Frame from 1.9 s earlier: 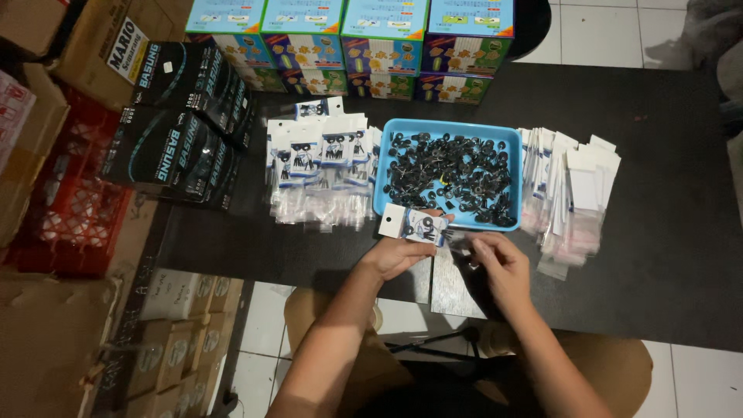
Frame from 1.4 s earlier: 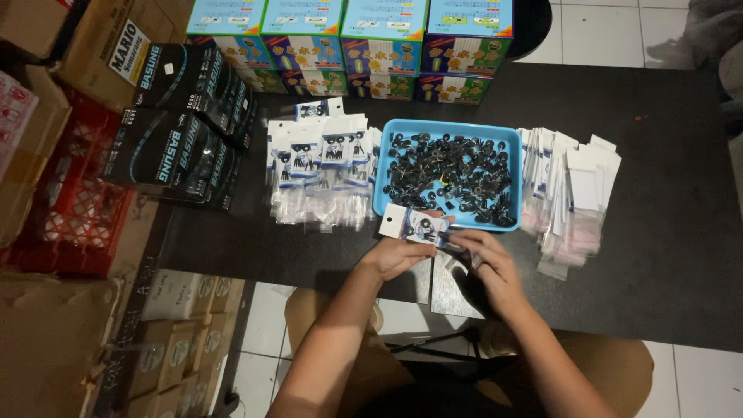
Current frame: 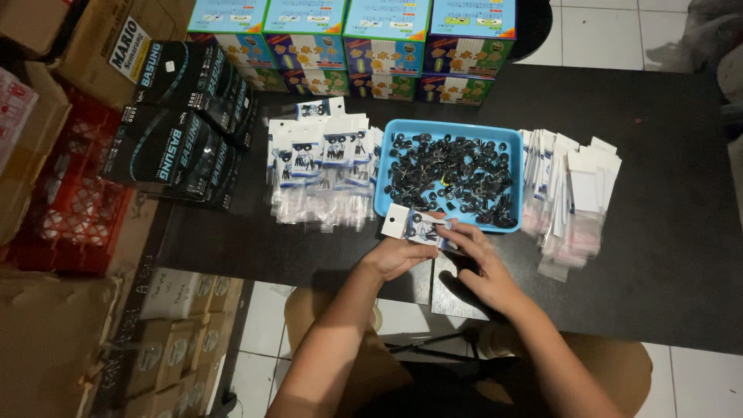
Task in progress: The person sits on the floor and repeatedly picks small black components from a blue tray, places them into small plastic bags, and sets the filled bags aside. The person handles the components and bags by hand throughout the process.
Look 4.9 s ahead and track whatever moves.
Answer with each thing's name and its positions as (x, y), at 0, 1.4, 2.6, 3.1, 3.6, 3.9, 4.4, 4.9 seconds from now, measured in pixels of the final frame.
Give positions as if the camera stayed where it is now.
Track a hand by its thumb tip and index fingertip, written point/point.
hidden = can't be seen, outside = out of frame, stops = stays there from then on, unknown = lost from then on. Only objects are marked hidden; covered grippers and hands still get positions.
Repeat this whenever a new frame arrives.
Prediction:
small plastic bag with white and blue header card: (418, 228) (418, 227) (420, 226) (377, 183) (305, 147) (305, 145) (303, 146) (305, 155)
small plastic bag with white and blue header card: hidden hidden hidden hidden hidden hidden (576, 193) (521, 193)
left hand: (448, 250)/(450, 230) (447, 253)/(448, 234) (438, 240)/(445, 233) (397, 203)/(376, 184) (344, 171)/(314, 132) (334, 174)/(329, 160) (346, 176)/(334, 160) (453, 227)/(449, 199)
right hand: (465, 283)/(441, 237) (461, 270)/(449, 240) (468, 278)/(455, 234) (491, 277)/(485, 243) (530, 257)/(528, 234) (567, 224)/(596, 201) (578, 209)/(582, 201) (537, 213)/(537, 210)

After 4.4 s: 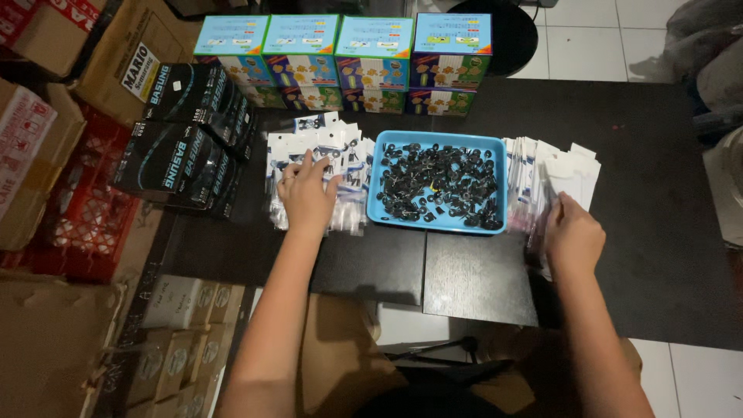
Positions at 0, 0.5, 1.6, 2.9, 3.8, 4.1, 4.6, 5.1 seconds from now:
small plastic bag with white and blue header card: (557, 195) (503, 195) (408, 212) (414, 220) (415, 230) (411, 229) stops
left hand: (339, 183)/(328, 169) (438, 226)/(434, 200) (419, 217)/(412, 214) (433, 239)/(429, 210) (444, 260)/(438, 225) (438, 260)/(431, 231) (435, 253)/(427, 223) (437, 258)/(432, 228)
right hand: (560, 211)/(563, 203) (519, 213)/(520, 211) (450, 246)/(454, 242) (450, 236)/(442, 238) (453, 246)/(434, 242) (461, 242)/(434, 238) (467, 244)/(440, 240) (454, 216)/(458, 209)

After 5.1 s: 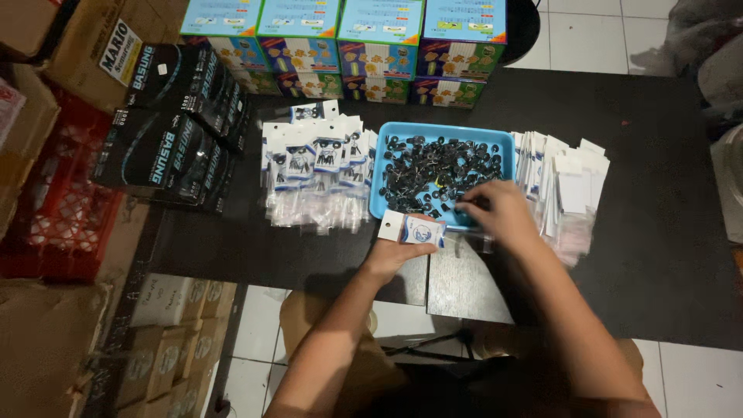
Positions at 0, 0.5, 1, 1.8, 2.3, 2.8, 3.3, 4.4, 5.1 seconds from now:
small black component: hidden (467, 202) (490, 220) (454, 242) (447, 242) (431, 238) (422, 233) (421, 234) (418, 242)
right hand: (462, 215)/(466, 207) (450, 211)/(459, 207) (497, 230)/(500, 222) (460, 254)/(464, 245) (476, 265)/(468, 249) (467, 282)/(448, 250) (469, 280)/(446, 251) (467, 274)/(449, 252) (455, 280)/(428, 247)

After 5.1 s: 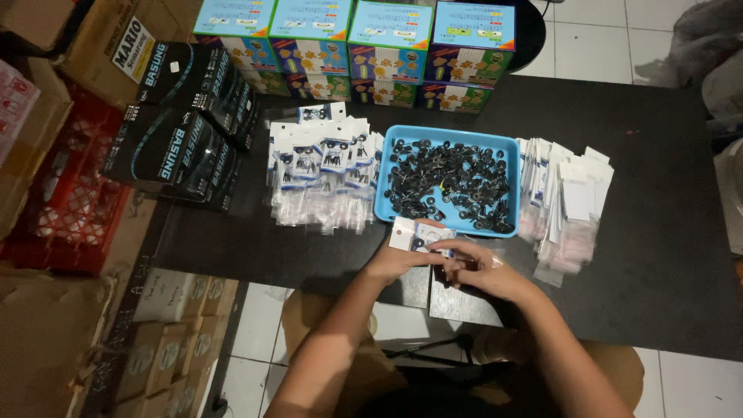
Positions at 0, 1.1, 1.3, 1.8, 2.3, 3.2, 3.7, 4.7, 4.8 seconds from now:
small black component: hidden hidden hidden (481, 187) (494, 196) (486, 183) (490, 251) (459, 241) (451, 238)
right hand: (459, 283)/(432, 249) (471, 210)/(475, 206) (453, 216)/(464, 201) (482, 194)/(487, 181) (502, 205)/(504, 193) (481, 198)/(485, 173) (510, 251)/(515, 248) (470, 252)/(479, 247) (464, 255)/(471, 253)

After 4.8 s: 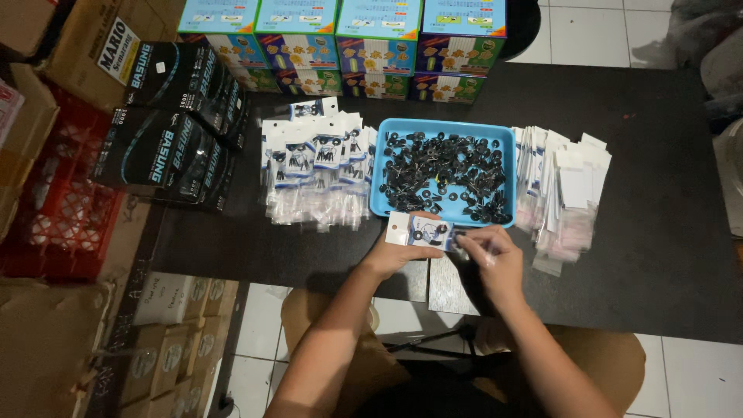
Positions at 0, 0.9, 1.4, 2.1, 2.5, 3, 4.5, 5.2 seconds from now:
small plastic bag with white and blue header card: (423, 232) (421, 232) (423, 232) (427, 222) (427, 226) (427, 226) (440, 225) (337, 153)
small black component: (423, 237) (420, 239) (421, 239) hidden hidden hidden (437, 228) hidden
small black component: (447, 231) (431, 233) (428, 231) (434, 221) hidden hidden (446, 224) hidden
left hand: (446, 267)/(442, 226) (446, 267)/(442, 227) (444, 265)/(441, 224) (436, 231)/(440, 237) (434, 227)/(439, 230) (434, 227)/(436, 237) (445, 250)/(424, 227) (340, 174)/(328, 153)
right hand: (460, 248)/(467, 246) (482, 263)/(445, 243) (471, 273)/(442, 238) (475, 269)/(447, 232) (469, 271)/(441, 233) (470, 273)/(439, 247) (462, 253)/(479, 237) (453, 265)/(454, 250)

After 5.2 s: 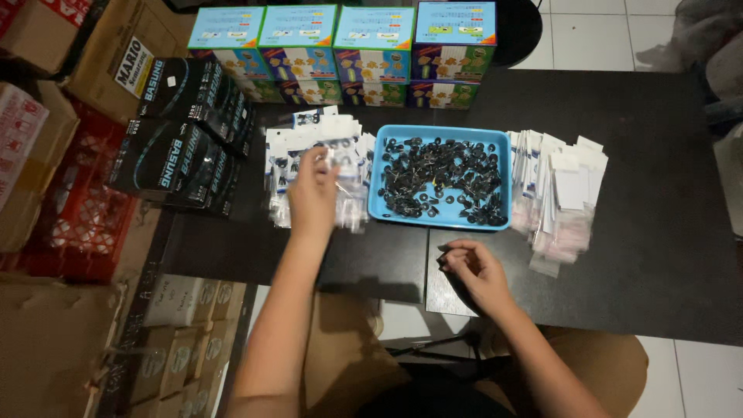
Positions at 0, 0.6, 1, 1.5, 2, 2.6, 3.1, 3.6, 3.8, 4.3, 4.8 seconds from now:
small plastic bag with white and blue header card: hidden hidden hidden (565, 183) (556, 194) (513, 201) (424, 230) (410, 230) (416, 230) stops
left hand: (337, 177)/(326, 157) (350, 173)/(337, 157) (353, 174)/(336, 155) (447, 249)/(457, 232) (441, 253)/(455, 244) (438, 250)/(453, 238) (433, 240)/(435, 233) (418, 233)/(421, 222) (424, 237)/(418, 225) (420, 238)/(414, 223) (416, 237)/(413, 219)
right hand: (450, 265)/(451, 251) (449, 269)/(447, 254) (547, 210)/(554, 194) (558, 208)/(560, 207) (567, 208)/(561, 208) (523, 223)/(529, 214) (444, 250)/(447, 241) (450, 259)/(459, 261) (459, 250)/(469, 256) (450, 260)/(456, 255) (454, 255)/(457, 248)

